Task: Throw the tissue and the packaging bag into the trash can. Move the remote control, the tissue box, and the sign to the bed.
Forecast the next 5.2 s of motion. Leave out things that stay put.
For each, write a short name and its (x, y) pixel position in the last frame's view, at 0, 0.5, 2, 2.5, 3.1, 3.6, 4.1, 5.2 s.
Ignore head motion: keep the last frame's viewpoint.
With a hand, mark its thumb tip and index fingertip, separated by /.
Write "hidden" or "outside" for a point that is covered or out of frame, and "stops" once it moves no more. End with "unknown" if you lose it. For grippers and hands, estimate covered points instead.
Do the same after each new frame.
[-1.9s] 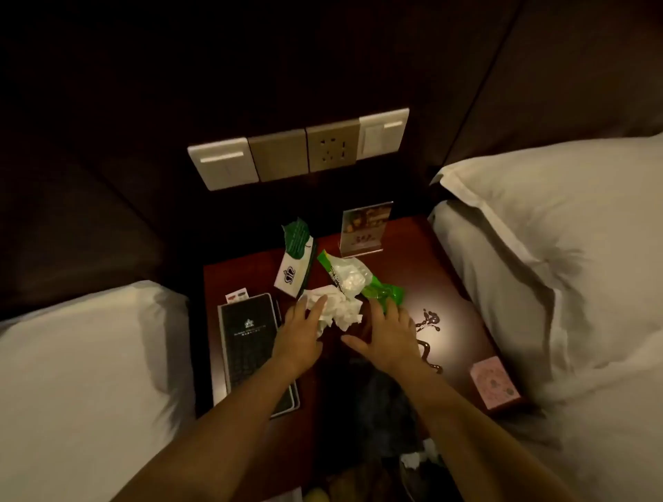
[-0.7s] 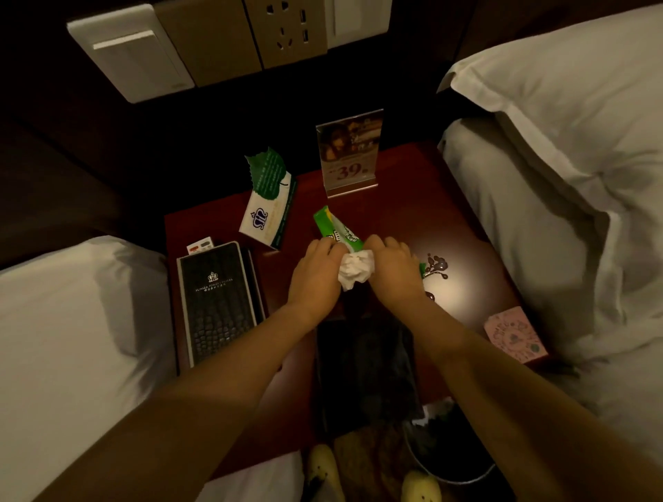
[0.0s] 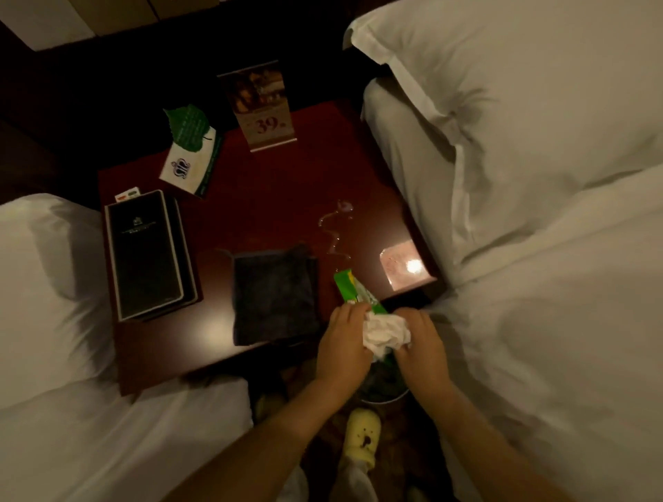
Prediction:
crumpled white tissue and green wrapper: (379, 326) (384, 364) (369, 368) stops
dark grey cloth: (275, 296) (275, 296) (298, 291) (265, 297) (266, 281) stops
black holder with remote control: (147, 254) (147, 254) (147, 254) (147, 254) (159, 252) (88, 292) outside outside
left hand: (377, 335)/(370, 305) (385, 362)/(377, 352) (267, 251)/(270, 245) (243, 282)/(237, 258) (142, 242)/(99, 238) (55, 280)/(49, 293) outside (160, 190)/(129, 172)
right hand: (391, 327)/(384, 322) (404, 370)/(398, 354) (307, 251)/(312, 249) (268, 293)/(270, 267) (154, 245)/(177, 231) (72, 270)/(99, 262) outside (163, 139)/(175, 115)

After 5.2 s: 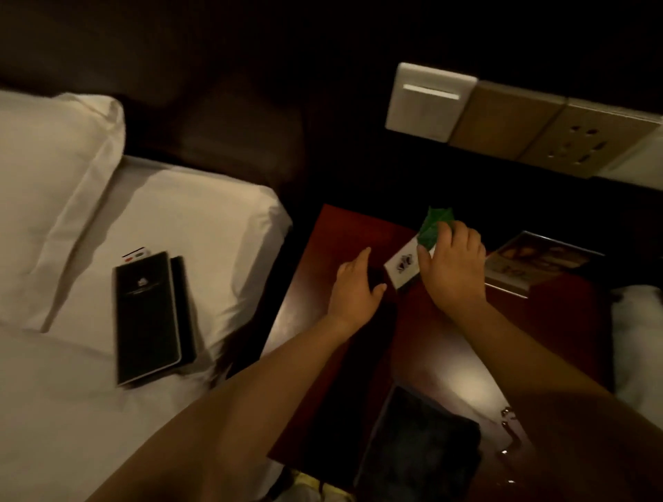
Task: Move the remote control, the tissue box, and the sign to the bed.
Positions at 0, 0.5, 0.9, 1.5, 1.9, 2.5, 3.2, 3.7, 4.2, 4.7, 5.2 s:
white card with green leaf: (416, 254) (403, 269) (311, 276) (88, 347) (48, 389) (25, 391) stops
acrylic sign printed with 39: (534, 263) (534, 263) (534, 263) (534, 263) (534, 263) (534, 263) (534, 263) (534, 263) (526, 261) (419, 257) (255, 297)
left hand: (382, 282)/(365, 245) (375, 268)/(378, 267) (264, 268)/(266, 266) outside/(9, 364) outside (57, 356)/(42, 335) (325, 314)/(315, 280) (454, 300)/(449, 263) (498, 257)/(488, 253) (395, 251)/(403, 252) (230, 288)/(224, 277)
right hand: (423, 248)/(445, 229) (426, 260)/(450, 241) (329, 255)/(337, 248) (82, 315)/(93, 308) (54, 354)/(65, 344) (82, 351)/(100, 304) (366, 323)/(392, 294) (504, 330)/(536, 312) (536, 288)/(566, 275) (450, 256)/(453, 235) (273, 282)/(271, 270)

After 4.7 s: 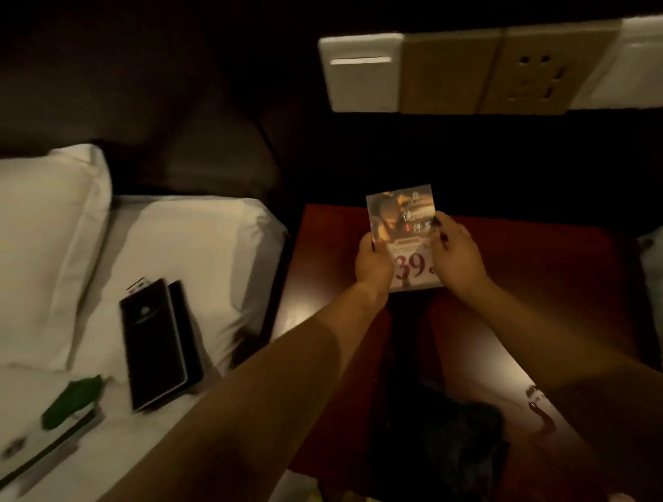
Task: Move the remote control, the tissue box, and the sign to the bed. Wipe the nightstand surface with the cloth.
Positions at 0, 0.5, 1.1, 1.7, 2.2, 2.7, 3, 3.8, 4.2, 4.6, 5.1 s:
dark grey cloth: (440, 445) (440, 445) (440, 445) (440, 445) (450, 449) (466, 447) (506, 459) (530, 416) (541, 366) (538, 293) (493, 269)
acrylic sign printed with 39: (405, 238) (248, 306) (76, 410) (47, 438) (81, 431) hidden hidden hidden hidden hidden hidden
left hand: (378, 237)/(389, 236) (221, 302)/(217, 292) (63, 424)/(52, 398) (104, 401)/(98, 372) (330, 363)/(328, 330) (432, 319)/(432, 286) (436, 312)/(432, 279) stops
right hand: (436, 231)/(437, 208) (261, 290)/(259, 278) (106, 393)/(109, 379) (148, 397)/(168, 366) (375, 421)/(404, 388) (427, 448)/(453, 409) (463, 449)/(499, 414) (494, 401)/(526, 367) (507, 356)/(528, 318) (506, 290)/(516, 257) (463, 261)/(485, 230)

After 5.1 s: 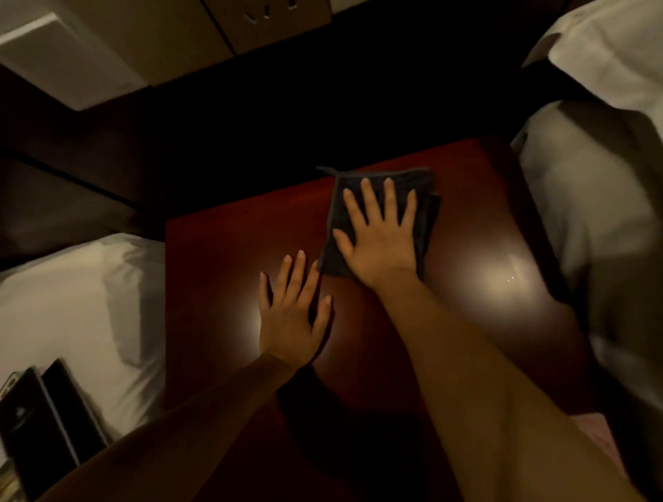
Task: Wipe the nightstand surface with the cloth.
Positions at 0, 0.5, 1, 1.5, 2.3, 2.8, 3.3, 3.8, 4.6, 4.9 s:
dark grey cloth: (380, 223) (421, 227) (483, 307) (455, 438) (435, 429) (493, 328) (408, 266) (413, 268) (423, 430) (390, 444)
left hand: (323, 294)/(313, 260) (325, 296)/(315, 259) (326, 297)/(315, 259) (324, 298)/(313, 261) (324, 297)/(312, 260) (325, 298)/(313, 259) (325, 297)/(313, 260) (325, 296)/(315, 258) (325, 297)/(312, 260) (318, 311)/(309, 270)
right hand: (337, 229)/(350, 186) (372, 222)/(390, 181) (435, 278)/(469, 242) (419, 391)/(463, 362) (402, 379)/(452, 358) (450, 295)/(498, 271) (371, 247)/(400, 208) (378, 246)/(403, 208) (388, 381)/(433, 352) (363, 396)/(407, 367)

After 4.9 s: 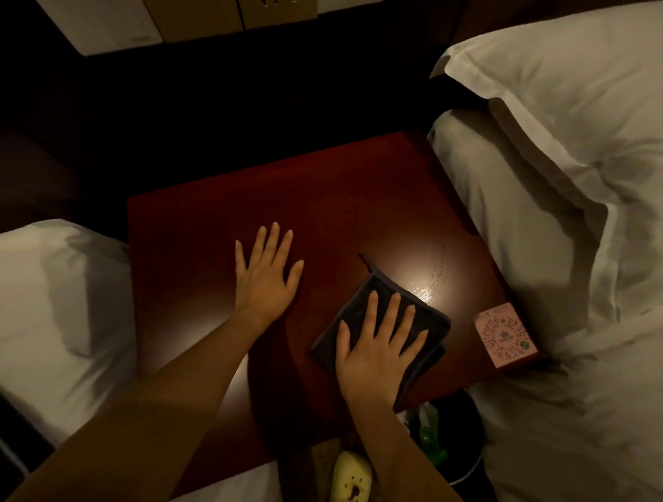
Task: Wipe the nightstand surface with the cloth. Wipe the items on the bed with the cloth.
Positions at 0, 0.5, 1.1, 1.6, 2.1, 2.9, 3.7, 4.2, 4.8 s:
dark grey cloth: (380, 335) (331, 360) (276, 319) (217, 238) (237, 237) (376, 326) outside outside hidden
left hand: (298, 261)/(286, 229) (213, 342)/(193, 315) (205, 353)/(190, 326) (211, 352)/(192, 323) (218, 352)/(193, 322) (217, 352)/(191, 322) outside outside unknown
right hand: (346, 324)/(378, 297) (292, 354)/(324, 320) (233, 332)/(252, 290) (184, 254)/(182, 219) (205, 253)/(204, 219) (330, 332)/(360, 291) outside/(54, 492) outside unknown

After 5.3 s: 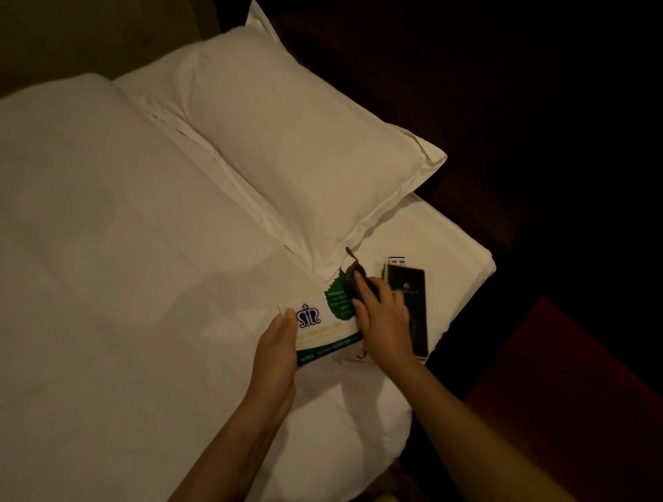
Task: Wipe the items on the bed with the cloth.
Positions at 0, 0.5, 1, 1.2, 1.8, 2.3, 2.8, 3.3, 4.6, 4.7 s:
dark grey cloth: (364, 286) (399, 350) (418, 361) (421, 355) (385, 307) (427, 354) (377, 359) (444, 350) (413, 301) (406, 306)
black holder with remote control: (409, 308) (409, 308) (409, 308) (409, 308) (409, 308) (409, 308) (409, 308) (409, 308) (414, 330) (418, 334)
white card with green leaf: (324, 321) (288, 337) (280, 337) stops
acrylic sign printed with 39: (357, 352) (357, 352) (357, 352) (372, 332) (373, 338) (357, 324) (355, 299) (328, 304) (346, 313) (346, 313)
left hand: (289, 310)/(310, 305) (257, 325)/(250, 327) (342, 327)/(334, 309) (353, 335)/(353, 333) (353, 334)/(364, 334) (346, 332)/(357, 332) (353, 311)/(353, 307) (344, 309)/(343, 290) (406, 331)/(404, 328) (409, 336)/(410, 334)
right hand: (356, 297)/(358, 268) (401, 325)/(404, 320) (427, 330)/(424, 324) (420, 328)/(424, 321) (378, 317)/(381, 295) (433, 329)/(438, 319) (381, 339)/(387, 322) (445, 332)/(454, 318) (406, 310)/(402, 290) (399, 317)/(392, 298)

